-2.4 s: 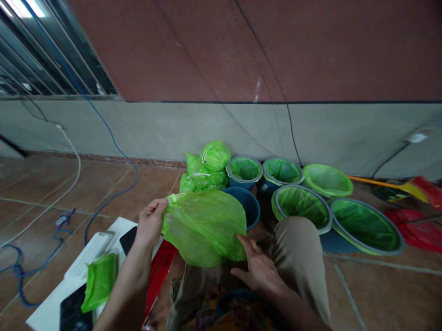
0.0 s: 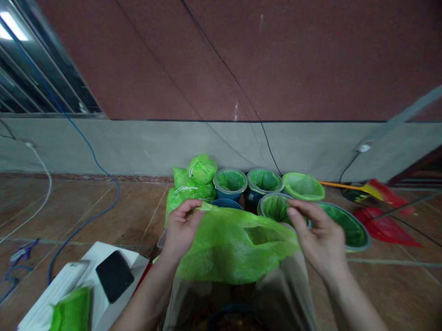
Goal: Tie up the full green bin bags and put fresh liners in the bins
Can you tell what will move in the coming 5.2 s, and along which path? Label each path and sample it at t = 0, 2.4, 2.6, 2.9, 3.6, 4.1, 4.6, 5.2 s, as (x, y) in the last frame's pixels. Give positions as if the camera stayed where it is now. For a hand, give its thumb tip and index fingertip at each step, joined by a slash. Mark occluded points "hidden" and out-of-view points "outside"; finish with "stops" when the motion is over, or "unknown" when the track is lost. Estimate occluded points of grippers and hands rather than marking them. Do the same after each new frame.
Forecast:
green plastic bin liner: (235, 245) (292, 228) (284, 225) (275, 219) (280, 200) (276, 207) (268, 207) (294, 233)
left hand: (203, 212)/(202, 208) (221, 234)/(222, 229) (214, 235)/(217, 229) (207, 230)/(213, 224) (200, 220)/(198, 213) (205, 217)/(205, 211) (192, 203)/(193, 197) (229, 217)/(242, 225)

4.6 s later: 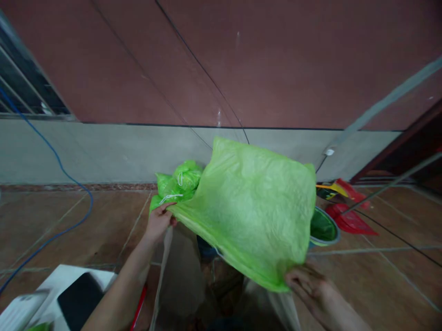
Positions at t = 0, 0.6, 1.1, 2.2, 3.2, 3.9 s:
green plastic bin liner: (252, 210) (277, 234) (303, 283) (252, 270) (261, 241) (216, 260)
left hand: (176, 210)/(178, 203) (215, 222)/(229, 229) (237, 239)/(238, 245) (224, 237)/(221, 240) (195, 212)/(192, 202) (173, 235)/(167, 210)
right hand: (289, 276)/(291, 285) (249, 297)/(252, 311) (235, 298)/(241, 308) (285, 248)/(280, 246) (352, 236)/(351, 218) (303, 255)/(297, 255)

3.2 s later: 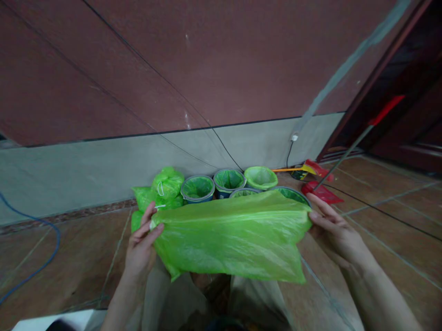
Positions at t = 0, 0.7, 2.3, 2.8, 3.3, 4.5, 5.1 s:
green plastic bin liner: (233, 237) (191, 268) (190, 219) (193, 225) (198, 231) (202, 226) (204, 226)
left hand: (165, 224)/(162, 214) (140, 255)/(131, 230) (162, 208)/(166, 190) (183, 219)/(185, 204) (196, 220)/(193, 219) (192, 211)/(190, 219) unknown
right hand: (308, 212)/(306, 196) (274, 239)/(270, 240) unknown

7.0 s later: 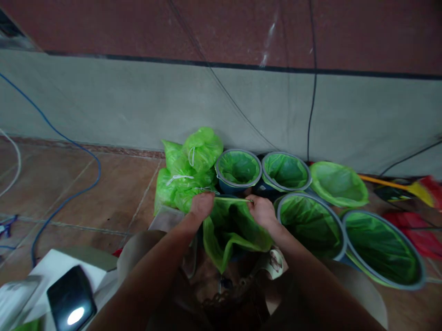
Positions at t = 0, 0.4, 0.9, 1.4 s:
left hand: (210, 201)/(212, 201) (204, 197)/(207, 195) (214, 200)/(216, 198) (203, 195)/(206, 194)
right hand: (249, 202)/(245, 202) (271, 214)/(268, 213) (246, 211)/(246, 213) (265, 213)/(267, 220)

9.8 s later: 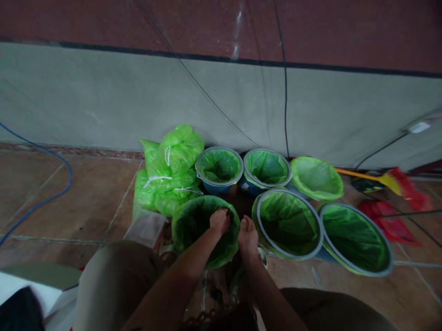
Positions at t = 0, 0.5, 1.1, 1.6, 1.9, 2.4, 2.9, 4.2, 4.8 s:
left hand: (229, 215)/(228, 215) (224, 221)/(223, 223) (228, 211)/(229, 213) (223, 205)/(222, 208) (213, 198)/(214, 195) (207, 199)/(210, 202) (205, 200)/(208, 202) (205, 198)/(206, 198) (199, 203)/(203, 198)
right hand: (245, 221)/(243, 217) (234, 214)/(234, 209) unknown

